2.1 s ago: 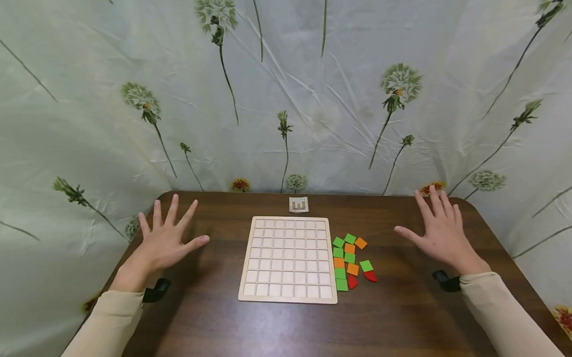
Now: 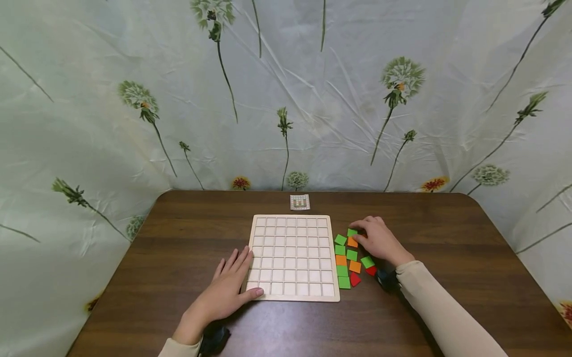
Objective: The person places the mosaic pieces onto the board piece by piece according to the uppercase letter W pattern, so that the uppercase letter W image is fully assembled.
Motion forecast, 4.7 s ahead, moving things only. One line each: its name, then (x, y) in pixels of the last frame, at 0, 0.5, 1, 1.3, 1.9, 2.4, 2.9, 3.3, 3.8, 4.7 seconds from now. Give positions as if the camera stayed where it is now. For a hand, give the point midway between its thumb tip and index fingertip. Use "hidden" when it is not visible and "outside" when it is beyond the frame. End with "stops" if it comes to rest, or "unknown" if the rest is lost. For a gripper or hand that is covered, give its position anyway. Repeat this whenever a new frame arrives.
green square tile: (352, 233) (352, 231) (351, 231) (352, 230) (344, 226) (332, 228) (323, 233) (318, 238) (313, 241) (312, 241)
right hand: (351, 233) (352, 231) (351, 231) (351, 231) (343, 227) (331, 230) (321, 236) (315, 240) (312, 242) (310, 244)

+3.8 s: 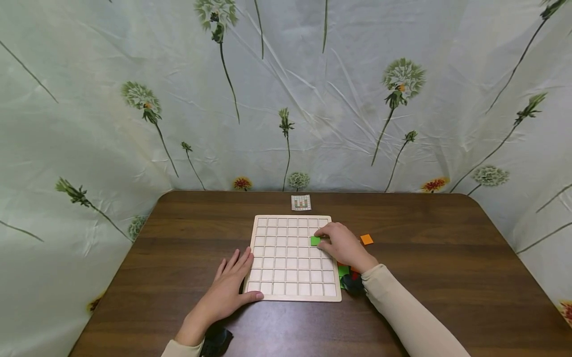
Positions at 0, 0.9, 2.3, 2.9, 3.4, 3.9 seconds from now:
right hand: (313, 242) (311, 243) (356, 241) (367, 241) stops

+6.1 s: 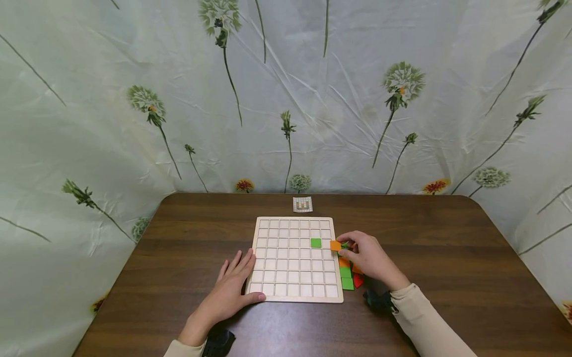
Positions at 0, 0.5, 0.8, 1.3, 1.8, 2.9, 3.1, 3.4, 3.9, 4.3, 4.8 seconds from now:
orange square tile: (336, 246) (326, 250) (322, 251) (318, 252) stops
right hand: (337, 249) (326, 252) (322, 253) (318, 254) (316, 255) (338, 247) (345, 247) (351, 248) (355, 256) stops

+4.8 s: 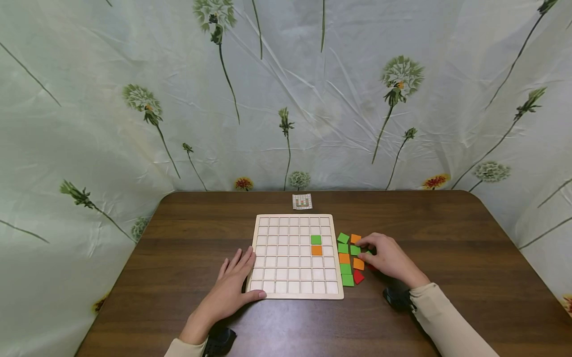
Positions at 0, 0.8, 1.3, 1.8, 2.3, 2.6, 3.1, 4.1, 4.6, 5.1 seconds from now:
green square tile: (355, 250) (354, 248) (348, 248) (337, 251) (328, 255) (323, 259) (320, 261) stops
right hand: (356, 253) (354, 251) (348, 251) (336, 253) (327, 257) (322, 262) (319, 264) (316, 264) (328, 263) (349, 264)

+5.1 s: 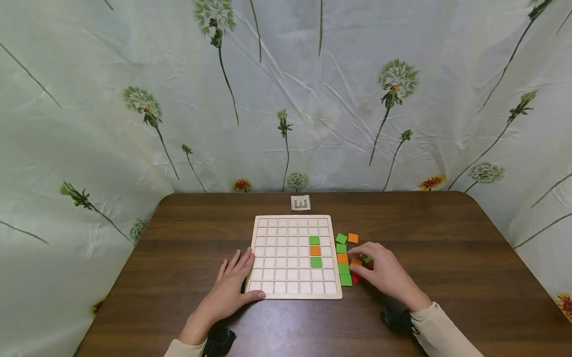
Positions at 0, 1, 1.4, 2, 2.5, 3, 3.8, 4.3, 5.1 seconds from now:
red quarter-circle tile: (374, 266) (374, 266) (373, 266) (373, 267) (372, 268) (371, 268) (357, 265) (344, 268) (325, 271)
right hand: (347, 264) (370, 271) (372, 269) (370, 269) (369, 273) (367, 274) (353, 271) (340, 272) (321, 276)

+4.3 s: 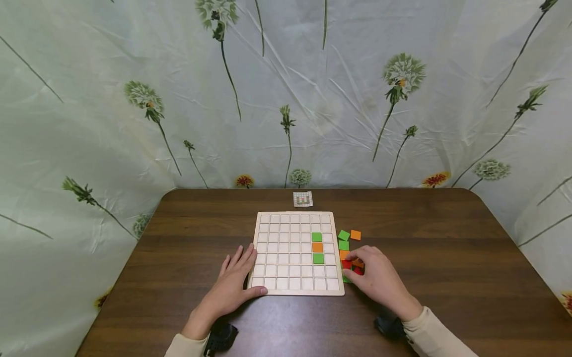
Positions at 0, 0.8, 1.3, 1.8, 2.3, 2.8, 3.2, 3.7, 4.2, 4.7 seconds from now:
red quarter-circle tile: (347, 265) (328, 268) (322, 269) stops
right hand: (342, 269) (323, 273) (317, 275) (317, 276) (317, 274) (320, 270) (342, 264) (360, 259) (366, 255) (369, 254)

